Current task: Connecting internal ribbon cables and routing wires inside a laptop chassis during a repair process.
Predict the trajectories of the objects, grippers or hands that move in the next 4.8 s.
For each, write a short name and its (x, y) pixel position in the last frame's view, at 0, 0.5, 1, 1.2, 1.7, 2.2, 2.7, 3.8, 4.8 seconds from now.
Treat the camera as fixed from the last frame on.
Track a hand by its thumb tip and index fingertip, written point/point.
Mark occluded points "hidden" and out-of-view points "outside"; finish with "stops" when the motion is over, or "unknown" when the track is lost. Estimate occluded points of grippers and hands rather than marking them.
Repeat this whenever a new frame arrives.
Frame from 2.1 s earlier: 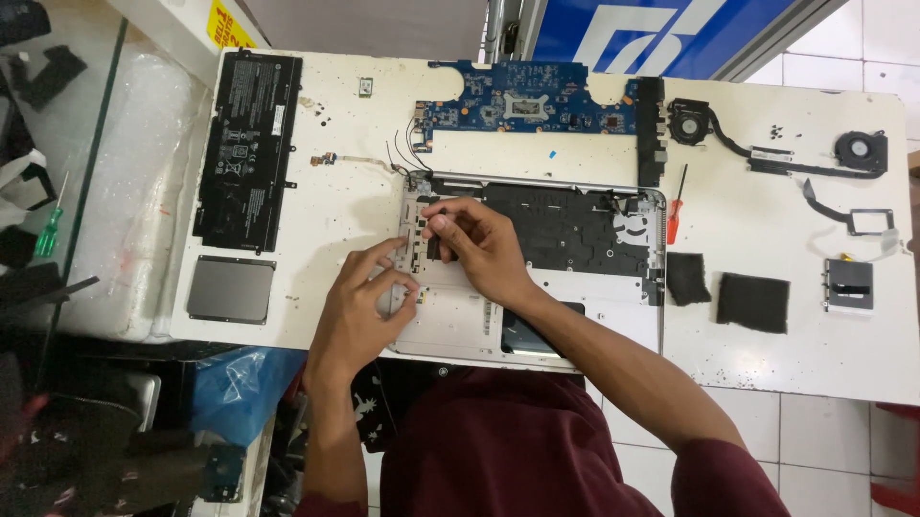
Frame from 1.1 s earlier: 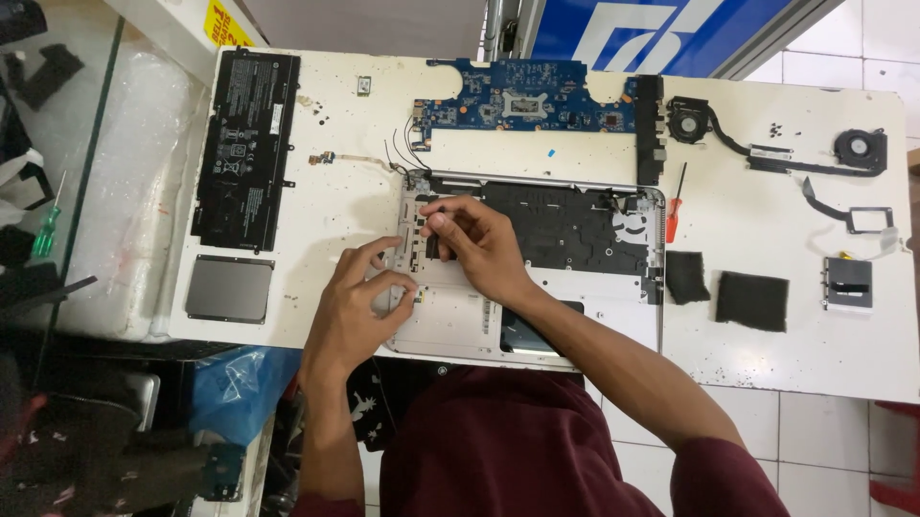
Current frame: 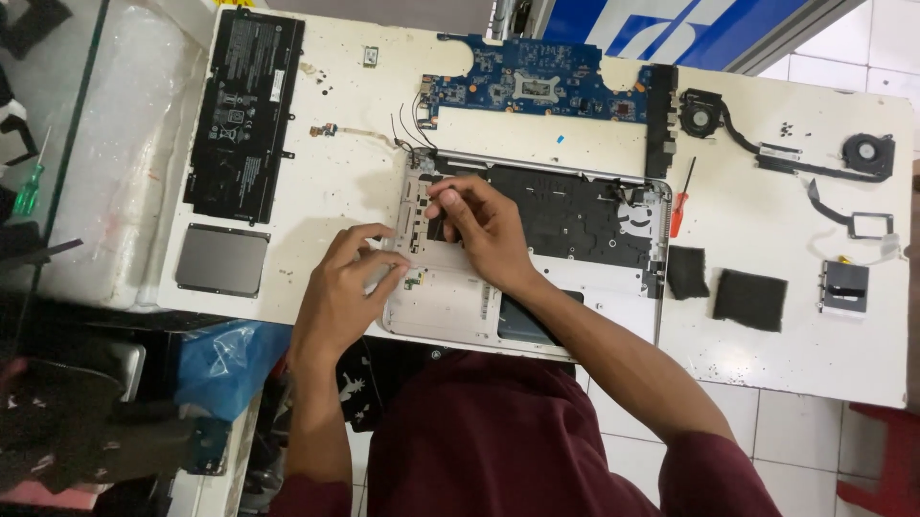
small black precision screwdriver: (436, 211) (425, 252) hidden hidden hidden hidden hidden (389, 264) hidden
left hand: (403, 267)/(404, 268) (407, 274)/(405, 272) (398, 269)/(398, 264) (403, 271)/(396, 258) (409, 275)/(397, 259) (406, 277)/(394, 259) (412, 277)/(393, 260) (391, 284)/(388, 270) (387, 289)/(392, 269)
right hand: (448, 193)/(428, 189) (418, 231)/(405, 234) (404, 258)/(396, 259) (403, 270)/(401, 272) (408, 277)/(426, 277) (399, 271)/(398, 266) (397, 277)/(394, 279) (387, 250)/(375, 253) (375, 282)/(377, 277)

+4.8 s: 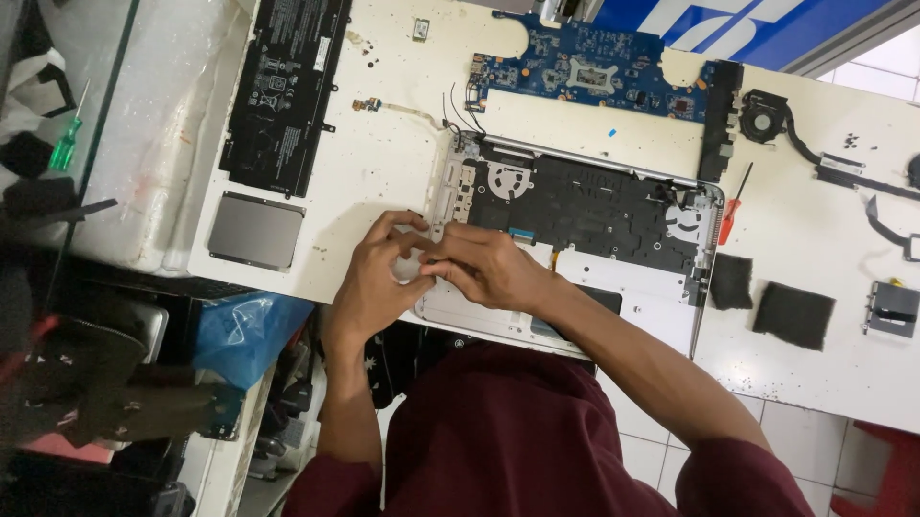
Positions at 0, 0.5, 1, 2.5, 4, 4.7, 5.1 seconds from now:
left hand: (430, 276)/(435, 255) (439, 266)/(437, 254) (452, 270)/(439, 260) stops
right hand: (423, 268)/(425, 263) (424, 267)/(434, 262) (424, 264)/(445, 265) (437, 276)/(447, 277) (433, 267)/(439, 258) (437, 270)/(428, 267) (436, 275)/(439, 263)

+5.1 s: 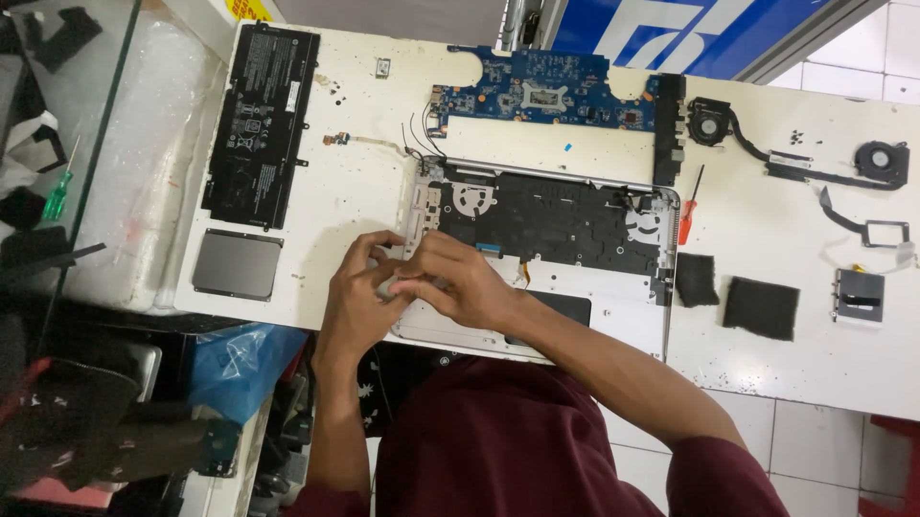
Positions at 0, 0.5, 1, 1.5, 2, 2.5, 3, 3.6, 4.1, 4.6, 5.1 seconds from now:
right hand: (391, 289)/(395, 278) (391, 287)/(378, 282) (396, 283)/(384, 281) (407, 269)/(419, 257) (407, 264)/(422, 251) stops

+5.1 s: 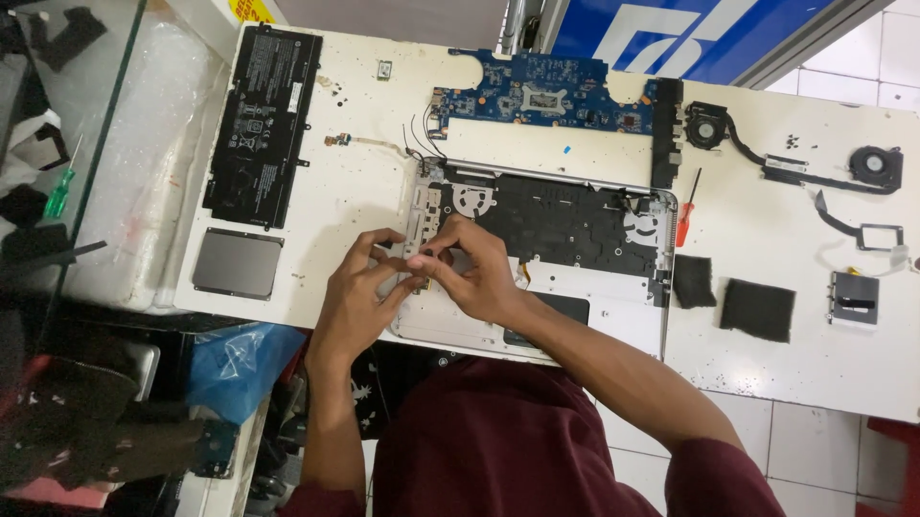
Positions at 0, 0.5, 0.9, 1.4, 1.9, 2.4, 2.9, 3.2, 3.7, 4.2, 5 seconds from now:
small black precision screwdriver: (440, 254) (441, 254) (439, 245) (450, 232) (474, 220) (559, 191) (848, 238) (891, 312) (795, 268) (729, 238) (743, 251)
small black foam pad: (694, 281) (694, 281) (694, 281) (694, 281) (694, 281) (694, 281) (694, 281) (694, 281) (694, 281) (694, 281) (661, 234)
left hand: (422, 281)/(416, 277) (420, 280)/(418, 276) (418, 280)/(418, 276) (393, 281)/(394, 279) (439, 310)/(424, 280) (409, 303)/(407, 280) (480, 244)/(479, 238) (529, 240)/(539, 221) (538, 235)/(537, 223) (522, 248)/(520, 240) (531, 282)/(523, 242)
right hand: (411, 257)/(423, 249) (412, 254)/(424, 246) (426, 232)/(430, 231) (455, 200)/(450, 203) (492, 183)/(477, 192) (607, 164)/(572, 165) (893, 215)/(861, 194) outside/(918, 273) (782, 287)/(785, 287) (757, 237)/(754, 212) (676, 222)/(678, 204)

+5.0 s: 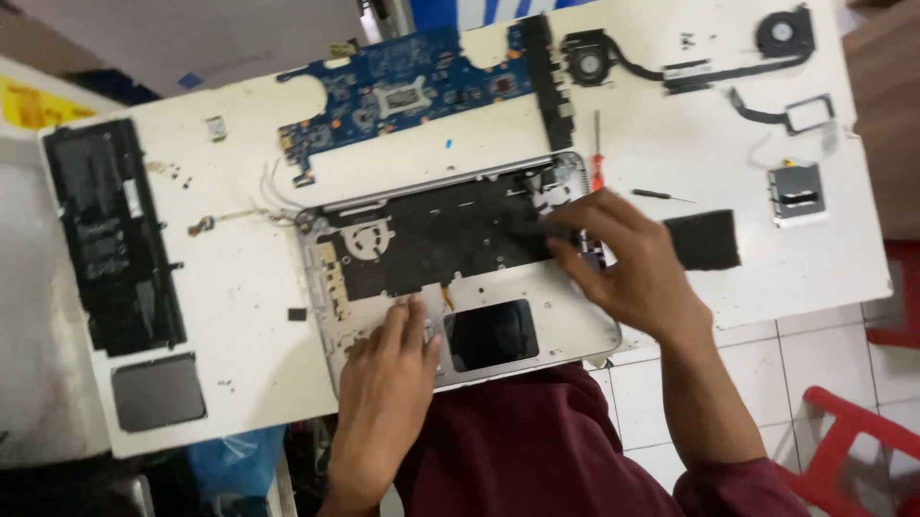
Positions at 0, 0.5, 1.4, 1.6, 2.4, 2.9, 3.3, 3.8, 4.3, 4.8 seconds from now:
small black foam pad: (558, 231) (397, 286) (345, 309) (363, 325) (360, 351) (361, 432) (428, 370) (399, 422) (378, 485) (479, 346)
left hand: (440, 341)/(418, 298) (424, 354)/(399, 307) (432, 366)/(399, 325) (441, 370)/(408, 332) (272, 345)/(285, 331) (274, 334)/(289, 320) (319, 325)/(331, 312) (341, 385)/(348, 368) (329, 368)/(335, 354) (405, 337)/(414, 323)
right hand: (553, 241)/(548, 222) (389, 308)/(370, 286) (327, 322)/(316, 313) (343, 347)/(334, 329) (354, 354)/(340, 351) (341, 434)/(334, 421) (421, 385)/(409, 361) (384, 435)/(405, 416) (370, 484)/(378, 465) (470, 355)/(465, 345)

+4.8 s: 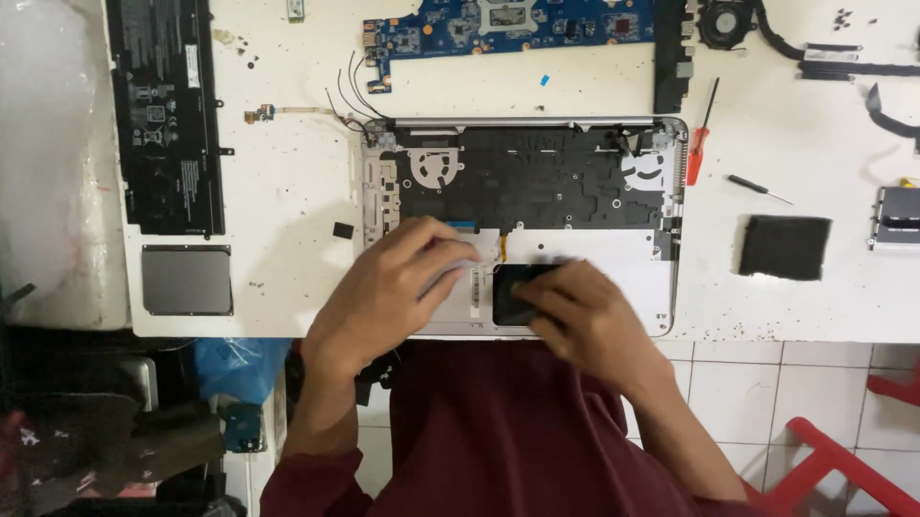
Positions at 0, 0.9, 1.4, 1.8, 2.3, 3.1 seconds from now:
small black foam pad: (519, 300) (502, 269) (610, 311) (651, 276) (645, 251) (662, 328)
left hand: (464, 269)/(478, 256) (462, 224)/(470, 234) (520, 237)/(540, 245) (574, 255)/(595, 266) (575, 259)/(591, 264) (597, 269)/(613, 277)
right hand: (520, 306)/(518, 294) (509, 272)/(499, 256) (599, 311)/(595, 298) (665, 281)/(652, 264) (660, 253)/(639, 242) (658, 327)/(652, 324)

